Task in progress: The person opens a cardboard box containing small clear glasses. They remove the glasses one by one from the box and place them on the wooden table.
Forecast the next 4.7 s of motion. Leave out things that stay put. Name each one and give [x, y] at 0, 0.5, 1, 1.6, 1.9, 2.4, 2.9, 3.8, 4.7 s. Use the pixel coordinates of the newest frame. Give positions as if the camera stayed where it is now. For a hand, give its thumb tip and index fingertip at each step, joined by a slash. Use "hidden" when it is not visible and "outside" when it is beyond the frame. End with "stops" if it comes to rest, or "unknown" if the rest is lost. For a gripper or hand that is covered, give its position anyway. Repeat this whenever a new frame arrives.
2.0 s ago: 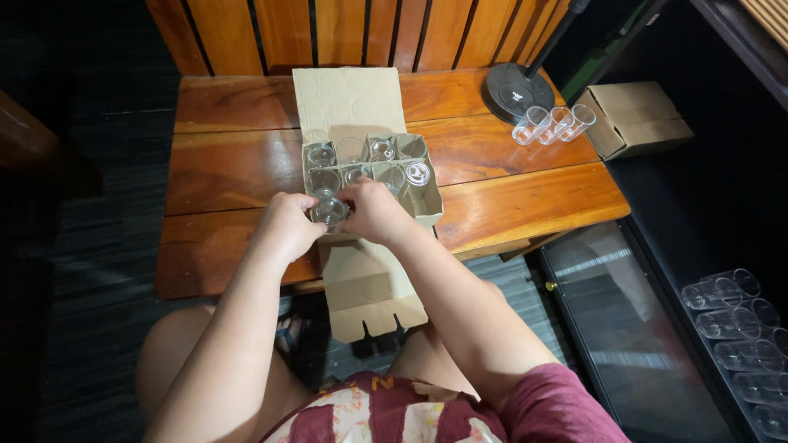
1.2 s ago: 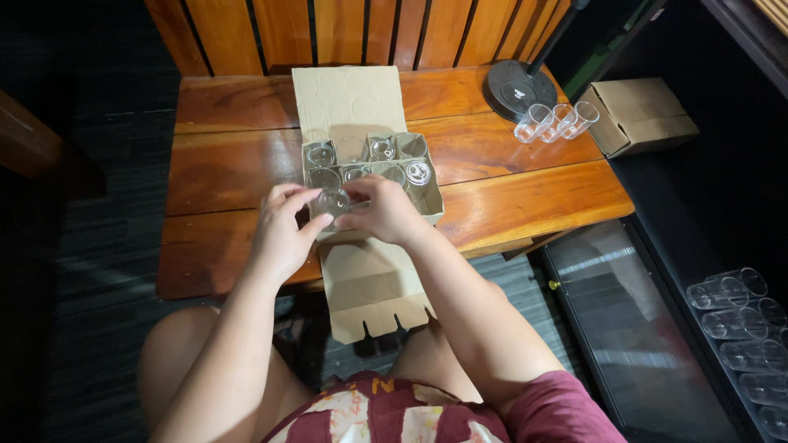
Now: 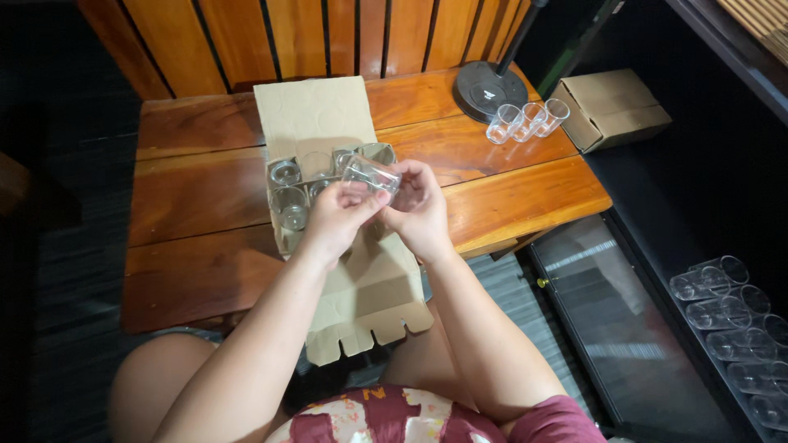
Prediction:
small clear glass: [371, 178] [426, 169] [466, 153] [479, 131] [480, 127] stops
left hand: [388, 195]/[368, 188] [437, 191]/[414, 163] [471, 168]/[456, 153] [485, 147]/[473, 127] [485, 144]/[474, 127] [490, 145]/[473, 120] [453, 131]/[442, 110] [375, 195]/[373, 188] [380, 193]/[373, 172]
right hand: [366, 201]/[393, 167] [424, 188]/[450, 168] [462, 169]/[481, 153] [475, 143]/[489, 129] [474, 136]/[489, 126] [481, 139]/[493, 130] [476, 153]/[483, 148] [393, 198]/[396, 175] [385, 202]/[393, 169]

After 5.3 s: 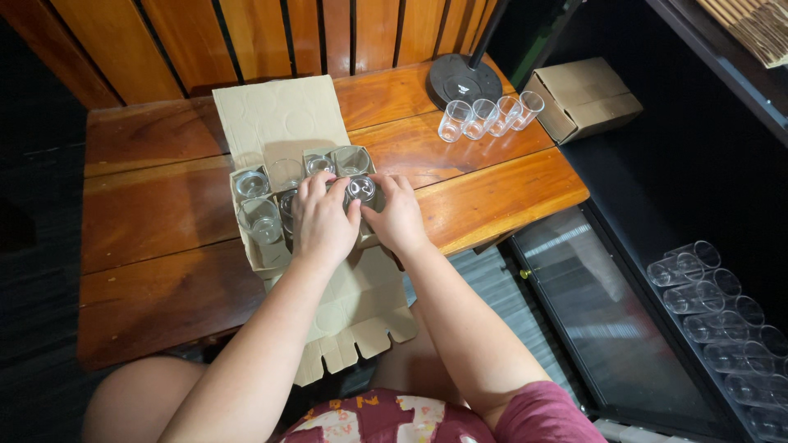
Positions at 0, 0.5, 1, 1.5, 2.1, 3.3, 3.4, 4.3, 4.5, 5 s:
small clear glass: [359, 191] [361, 191] [363, 188] [406, 169] [477, 171] [539, 134] stops
left hand: [355, 203]/[347, 183] [356, 203]/[347, 183] [344, 192]/[349, 178] [395, 167]/[375, 161] [491, 178]/[467, 174] [549, 151]/[530, 129] [549, 150]/[529, 127] [538, 165]/[514, 145] [515, 176]/[497, 159] [393, 197]/[389, 184]
right hand: [362, 211]/[371, 178] [360, 211]/[370, 181] [355, 206]/[370, 174] [392, 184]/[420, 154] [469, 189]/[500, 161] [527, 140]/[551, 131] [528, 139]/[552, 130] [542, 160]/[570, 143] [540, 171]/[559, 157] [445, 178]/[450, 167]

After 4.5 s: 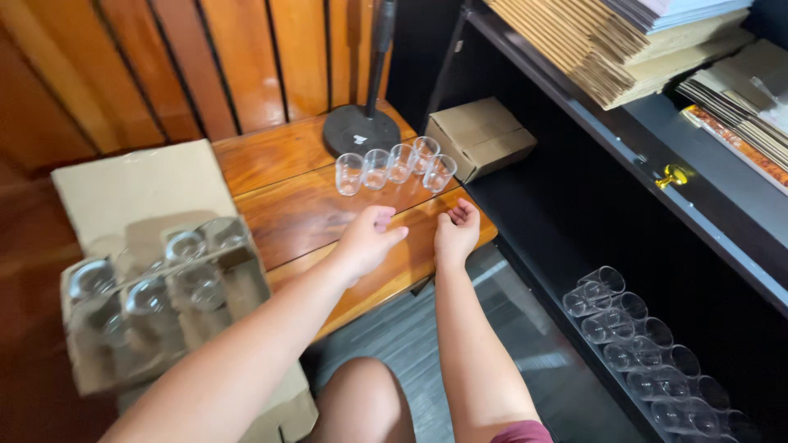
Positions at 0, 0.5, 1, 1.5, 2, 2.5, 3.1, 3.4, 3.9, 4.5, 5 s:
small clear glass: [199, 288] [196, 289] [193, 290] [198, 282] [202, 283] [201, 282] [204, 283] [203, 280] [200, 277] [286, 248] [382, 221]
left hand: [407, 231]/[391, 213] [247, 284]/[242, 267] [170, 317]/[152, 295] [176, 311]/[154, 283] [178, 315]/[156, 280] [181, 315]/[159, 281] [182, 315]/[162, 281] [183, 314]/[161, 280] [186, 306]/[162, 268] [286, 274]/[260, 232] [390, 236]/[374, 210]
right hand: [444, 216]/[461, 200] [329, 243]/[333, 231] [196, 320]/[196, 280] [190, 313]/[193, 268] [196, 314]/[195, 268] [197, 311]/[200, 270] [197, 312]/[201, 273] [191, 311]/[203, 271] [191, 308]/[201, 262] [274, 274]/[295, 233] [375, 238]/[399, 211]

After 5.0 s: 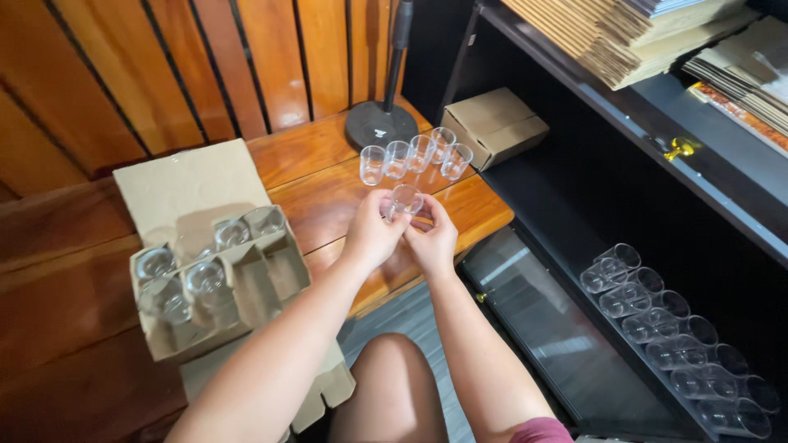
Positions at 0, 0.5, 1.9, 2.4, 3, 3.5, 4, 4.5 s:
small clear glass: [403, 204] [428, 183] [436, 168] stops
left hand: [411, 217]/[396, 193] [432, 193]/[415, 178] [446, 191]/[426, 173] [383, 249]/[380, 231] [165, 297]/[154, 283] [182, 288]/[175, 274] stops
right hand: [398, 218]/[419, 192] [418, 190]/[441, 173] [433, 181]/[449, 170] [397, 200]/[399, 185] [229, 284]/[225, 269] [197, 297]/[199, 265] [200, 299]/[207, 263] [201, 298]/[206, 260]

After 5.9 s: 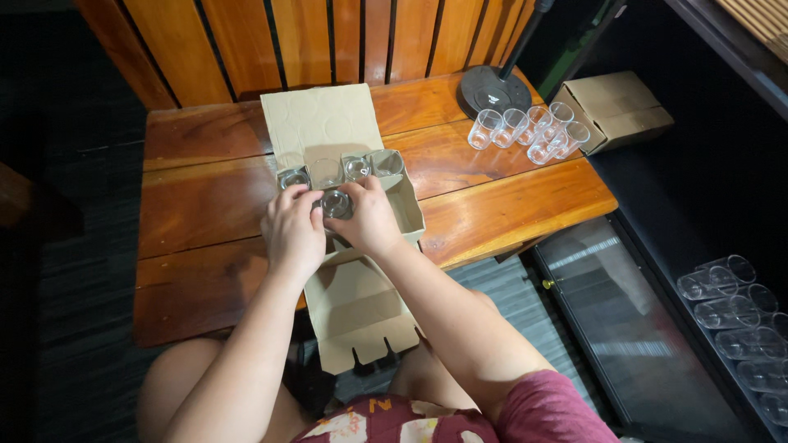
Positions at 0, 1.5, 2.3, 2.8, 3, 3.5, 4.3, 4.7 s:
small clear glass: [336, 204] [423, 181] [506, 175] [519, 152] stops
left hand: [317, 211]/[320, 197] [429, 182]/[413, 176] [520, 186]/[507, 160] [528, 173]/[511, 150] [528, 166]/[509, 148] [528, 160]/[513, 146] [523, 172]/[507, 153] [448, 191]/[445, 173]
right hand: [329, 224]/[341, 193] [418, 206]/[446, 172] [504, 186]/[531, 170] [512, 164]/[540, 152] [513, 160]/[540, 150] [517, 159]/[543, 151] [531, 167]/[544, 168] [488, 172]/[501, 173]

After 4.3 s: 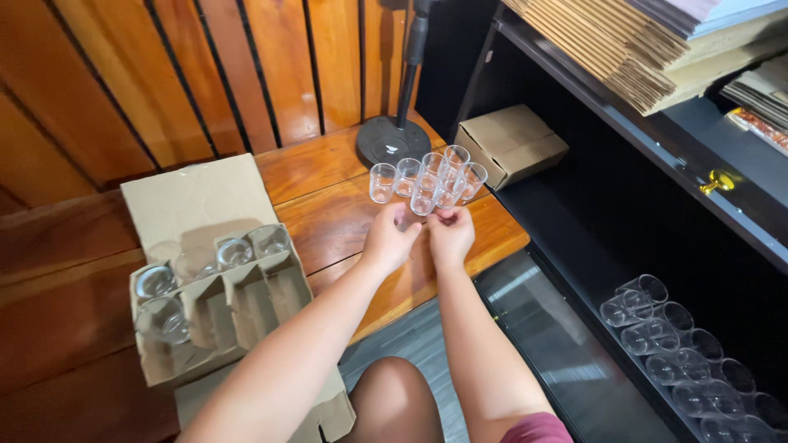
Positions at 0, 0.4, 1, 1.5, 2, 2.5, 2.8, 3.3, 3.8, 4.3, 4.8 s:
small clear glass: [164, 322] [164, 322] [164, 322] [161, 320] [162, 318] [161, 320] [162, 319] [160, 321] [165, 303] [276, 261] [370, 231]
left hand: [418, 225]/[403, 206] [322, 269]/[318, 248] [112, 352]/[99, 336] [136, 346]/[127, 315] [139, 345]/[132, 315] [137, 348]/[125, 317] [137, 346]/[129, 316] [134, 351]/[124, 320] [137, 342]/[115, 301] [266, 291]/[244, 250] [372, 248]/[356, 224]
right hand: [431, 215]/[443, 216] [378, 233]/[390, 233] [199, 324]/[195, 307] [161, 355]/[160, 307] [157, 353]/[163, 305] [159, 352]/[167, 308] [161, 352]/[170, 309] [150, 353]/[164, 308] [152, 341]/[180, 286] [262, 298]/[285, 250] [362, 252]/[384, 224]

